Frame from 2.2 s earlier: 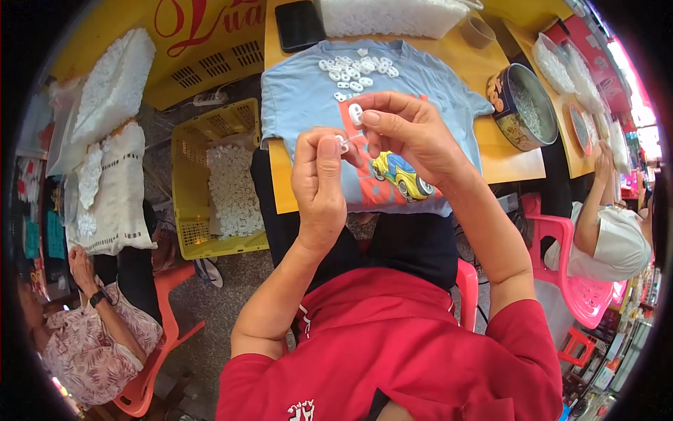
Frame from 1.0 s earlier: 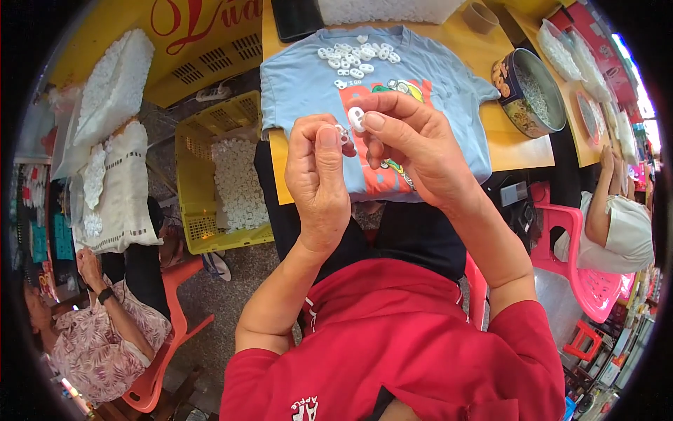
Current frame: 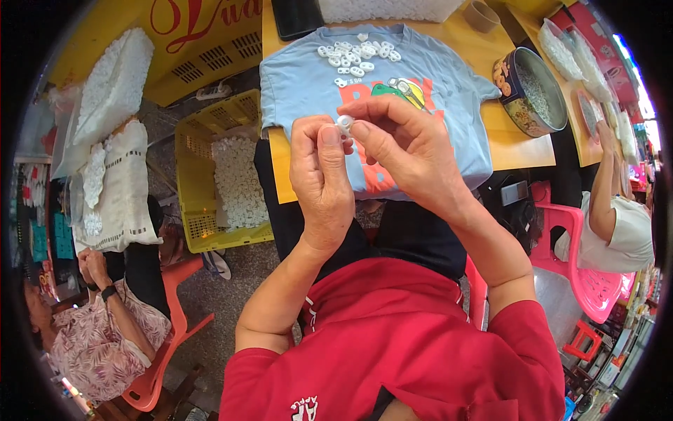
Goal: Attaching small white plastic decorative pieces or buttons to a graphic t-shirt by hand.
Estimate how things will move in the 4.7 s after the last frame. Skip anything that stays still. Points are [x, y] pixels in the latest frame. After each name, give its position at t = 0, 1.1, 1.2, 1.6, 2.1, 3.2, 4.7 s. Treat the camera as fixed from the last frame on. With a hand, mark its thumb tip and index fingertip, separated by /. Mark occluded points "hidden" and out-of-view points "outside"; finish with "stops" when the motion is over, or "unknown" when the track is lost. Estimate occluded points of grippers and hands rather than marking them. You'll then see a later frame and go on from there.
small white plastic insert: [343, 132] [336, 144] [336, 146] [328, 154] [338, 163] hidden hidden
white oval two-hole plastic shell: [345, 123] [334, 134] [334, 134] [333, 143] [335, 155] hidden hidden
left hand: [331, 130]/[340, 135] [320, 145]/[342, 141] [319, 140]/[335, 134] [300, 157]/[357, 102] [321, 185]/[367, 116] [338, 123]/[349, 112] [344, 122]/[353, 111]
right hand: [358, 128]/[344, 112] [348, 137]/[333, 124] [350, 137]/[334, 124] [347, 143]/[332, 132] [351, 156]/[335, 147] [370, 71]/[358, 59] [360, 85]/[351, 89]

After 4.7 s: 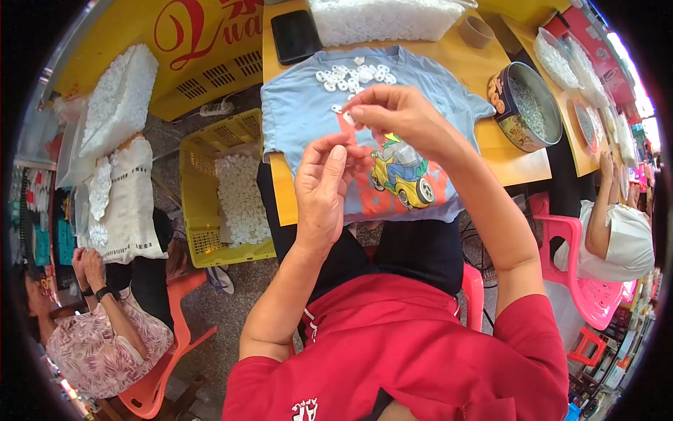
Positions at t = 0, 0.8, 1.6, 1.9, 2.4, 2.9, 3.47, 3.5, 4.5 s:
small white plastic insert: [348, 118] [365, 166] [363, 170] [358, 164] [365, 162] [367, 165] [365, 158] [365, 158] [359, 156]
left hand: [341, 148]/[350, 137] [361, 168]/[360, 161] [358, 173]/[358, 165] [351, 166]/[351, 159] [360, 164]/[361, 159] [363, 167]/[362, 162] [361, 165]/[360, 159] stops
right hand: [356, 112]/[349, 115] [420, 149]/[418, 137] [445, 121]/[445, 118] [440, 114]/[441, 111] [387, 155]/[378, 149] [384, 158]/[375, 148] [379, 160]/[374, 149] [379, 160]/[375, 148] [373, 158]/[368, 144]

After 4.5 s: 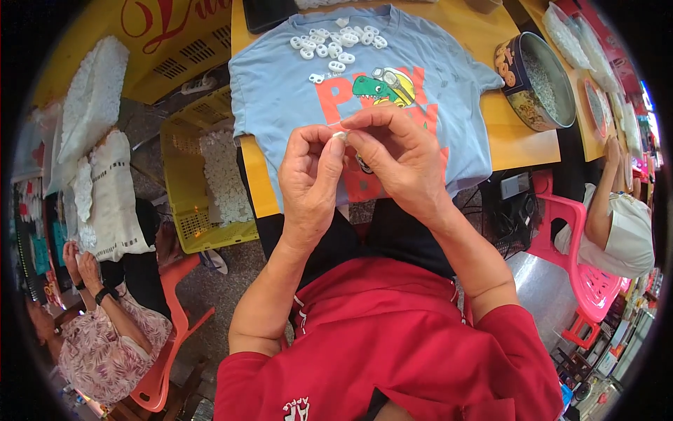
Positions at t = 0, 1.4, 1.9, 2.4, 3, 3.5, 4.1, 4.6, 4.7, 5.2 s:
small white plastic insert: [340, 136] [340, 136] [340, 135] [337, 136] [336, 137] [338, 137] [339, 138] [327, 126] stops
tiny metal spring: hidden hidden [351, 135] [379, 90] hidden hidden hidden hidden hidden hidden
right hand: [356, 138]/[350, 121] [359, 138]/[346, 127] [365, 132]/[351, 127] [399, 96]/[382, 94] [453, 63]/[441, 54] [449, 71]/[445, 64] [449, 73]/[448, 74] [460, 71]/[450, 71] [464, 73]/[453, 72] [471, 87]/[457, 82]

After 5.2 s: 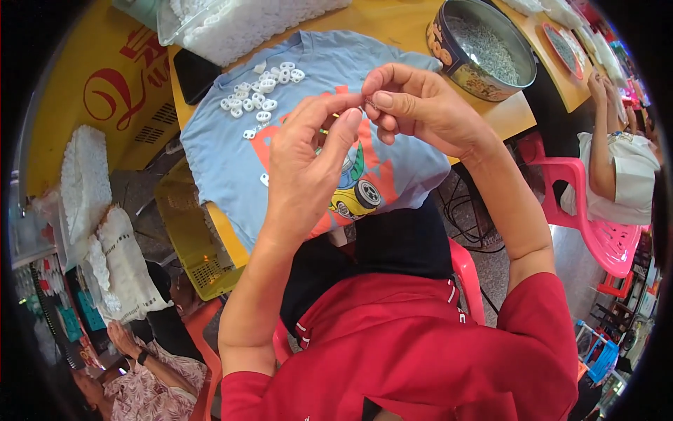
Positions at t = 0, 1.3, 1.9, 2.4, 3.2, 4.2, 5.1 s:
small white plastic insert: [265, 179] [265, 179] [267, 179] [274, 175] [289, 165] [282, 175] [286, 174]
left hand: [352, 116]/[355, 106] [245, 170]/[243, 167] [269, 185]/[265, 173] [282, 173]/[283, 167] [290, 168]/[292, 163] [292, 178]/[288, 173] [290, 173]/[289, 169]
right hand: [381, 94]/[368, 93] [394, 100]/[382, 99] [318, 165]/[310, 159] [295, 171]/[292, 164] [312, 148]/[304, 149] [301, 160]/[298, 161] [309, 166]/[316, 155]

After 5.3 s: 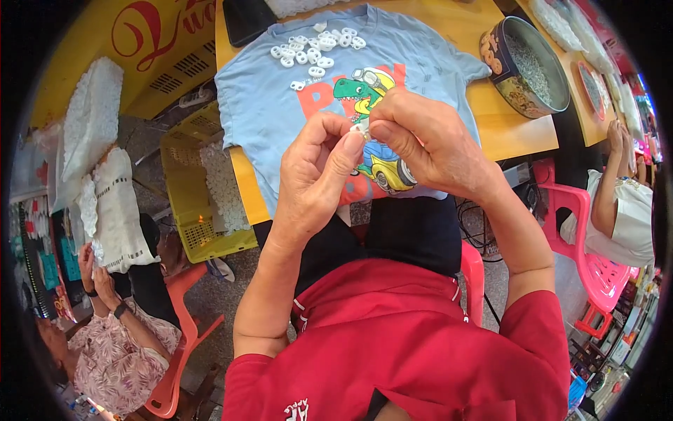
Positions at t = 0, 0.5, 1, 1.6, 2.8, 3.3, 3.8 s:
small white plastic insert: [360, 129] [363, 143] [358, 142] [353, 140] [372, 170] [364, 164] [313, 135]
left hand: [356, 136]/[356, 136] [353, 142]/[361, 153] [349, 141]/[352, 150] [345, 143]/[353, 156] [357, 163]/[368, 175] [352, 168]/[361, 175] [304, 133]/[316, 147]
right hand: [378, 131]/[382, 123] [380, 147]/[389, 140] [374, 143]/[378, 144] [363, 147]/[368, 148] [380, 160]/[383, 157] [367, 161]/[369, 155] [340, 105]/[338, 102]

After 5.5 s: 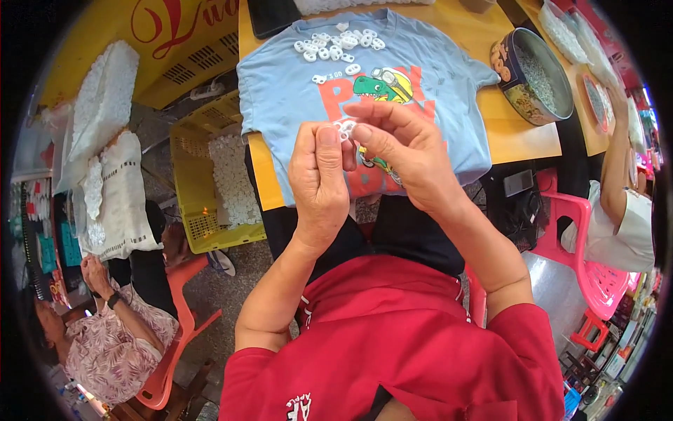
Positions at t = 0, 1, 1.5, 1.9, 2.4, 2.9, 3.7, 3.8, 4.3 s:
small white plastic insert: [344, 133] [339, 126] [340, 124] [337, 128] [339, 133] [348, 146] [366, 173] [371, 175] [387, 63]
white oval two-hole plastic shell: [349, 124] [351, 113] [348, 114] [341, 119] [336, 126] [331, 130] [369, 166] [373, 171] [388, 57]
left hand: [327, 128]/[340, 142] [332, 129]/[337, 137] [331, 127]/[336, 137] [327, 126]/[336, 139] [331, 132]/[337, 144] [324, 136]/[332, 147] [366, 187]/[396, 130] [377, 183]/[409, 143] [422, 170]/[430, 143]
right hand: [363, 130]/[352, 117] [368, 116]/[360, 104] [362, 120]/[358, 105] [354, 129]/[349, 112] [353, 138]/[340, 117] [345, 137]/[332, 116] [384, 169]/[370, 155] [388, 175]/[374, 161] [400, 56]/[390, 46]

